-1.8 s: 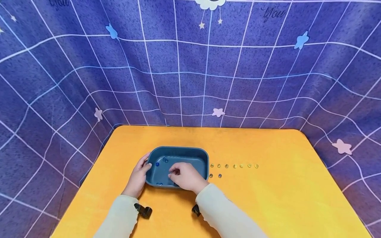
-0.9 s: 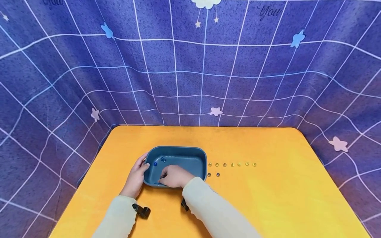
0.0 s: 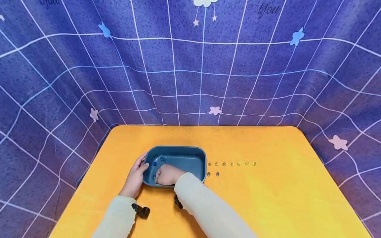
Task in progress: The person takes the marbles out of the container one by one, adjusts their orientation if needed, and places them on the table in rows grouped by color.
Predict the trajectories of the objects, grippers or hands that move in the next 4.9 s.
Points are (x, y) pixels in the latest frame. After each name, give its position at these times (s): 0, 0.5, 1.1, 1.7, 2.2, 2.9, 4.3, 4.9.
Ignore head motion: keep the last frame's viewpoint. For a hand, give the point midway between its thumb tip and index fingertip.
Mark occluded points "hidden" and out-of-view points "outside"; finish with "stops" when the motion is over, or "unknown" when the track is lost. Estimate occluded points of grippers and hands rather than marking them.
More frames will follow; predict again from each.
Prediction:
blue glass marble: hidden hidden hidden hidden (169, 171) (178, 177) (227, 166) (227, 170)
right hand: (155, 183) (154, 182) (150, 182) (153, 175) (163, 173) (173, 179) (222, 168) (222, 172)

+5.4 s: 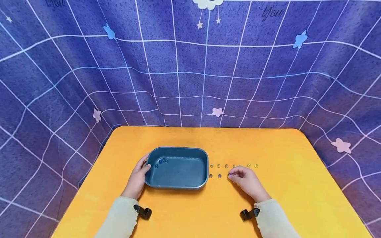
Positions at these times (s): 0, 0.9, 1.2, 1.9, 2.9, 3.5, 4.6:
right hand: (224, 176) (223, 176) (223, 176) (223, 174) (188, 171) (163, 171) (155, 164)

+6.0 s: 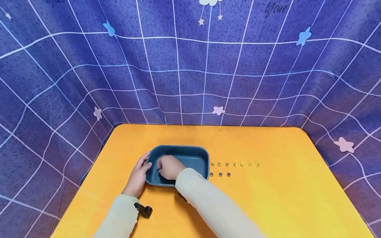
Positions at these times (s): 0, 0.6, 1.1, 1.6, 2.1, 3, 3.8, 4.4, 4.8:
blue glass marble: (159, 170) (178, 157) (202, 156) (224, 161) (235, 165) (237, 169) (236, 171) stops
right hand: (155, 170) (175, 157) (197, 157) (219, 161) (232, 164) (232, 171) (231, 172) (231, 172) (232, 168)

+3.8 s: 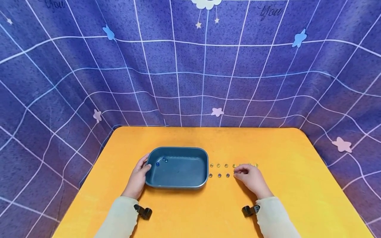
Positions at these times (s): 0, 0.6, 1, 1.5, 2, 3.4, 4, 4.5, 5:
right hand: (230, 173) (230, 173) (231, 169) (212, 165) (178, 172) (164, 157) (163, 162) stops

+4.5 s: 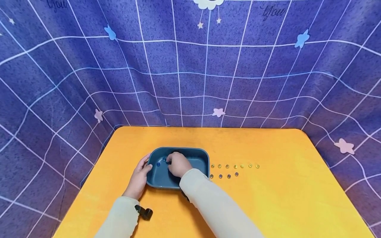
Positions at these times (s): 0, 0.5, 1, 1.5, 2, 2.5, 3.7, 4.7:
blue glass marble: (168, 162) (167, 164) hidden hidden hidden (168, 173) (221, 174) (245, 173)
right hand: (163, 164) (163, 165) (161, 161) (162, 166) (158, 169) (162, 175) (215, 175) (240, 173)

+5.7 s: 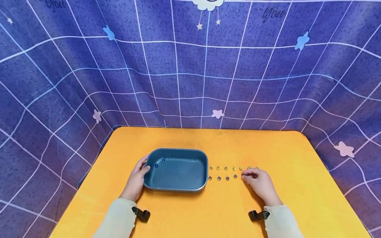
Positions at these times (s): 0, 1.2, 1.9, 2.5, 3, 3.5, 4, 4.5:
right hand: (238, 175) (238, 175) (229, 170) (187, 175) (164, 171) (154, 163) (155, 163) (160, 167)

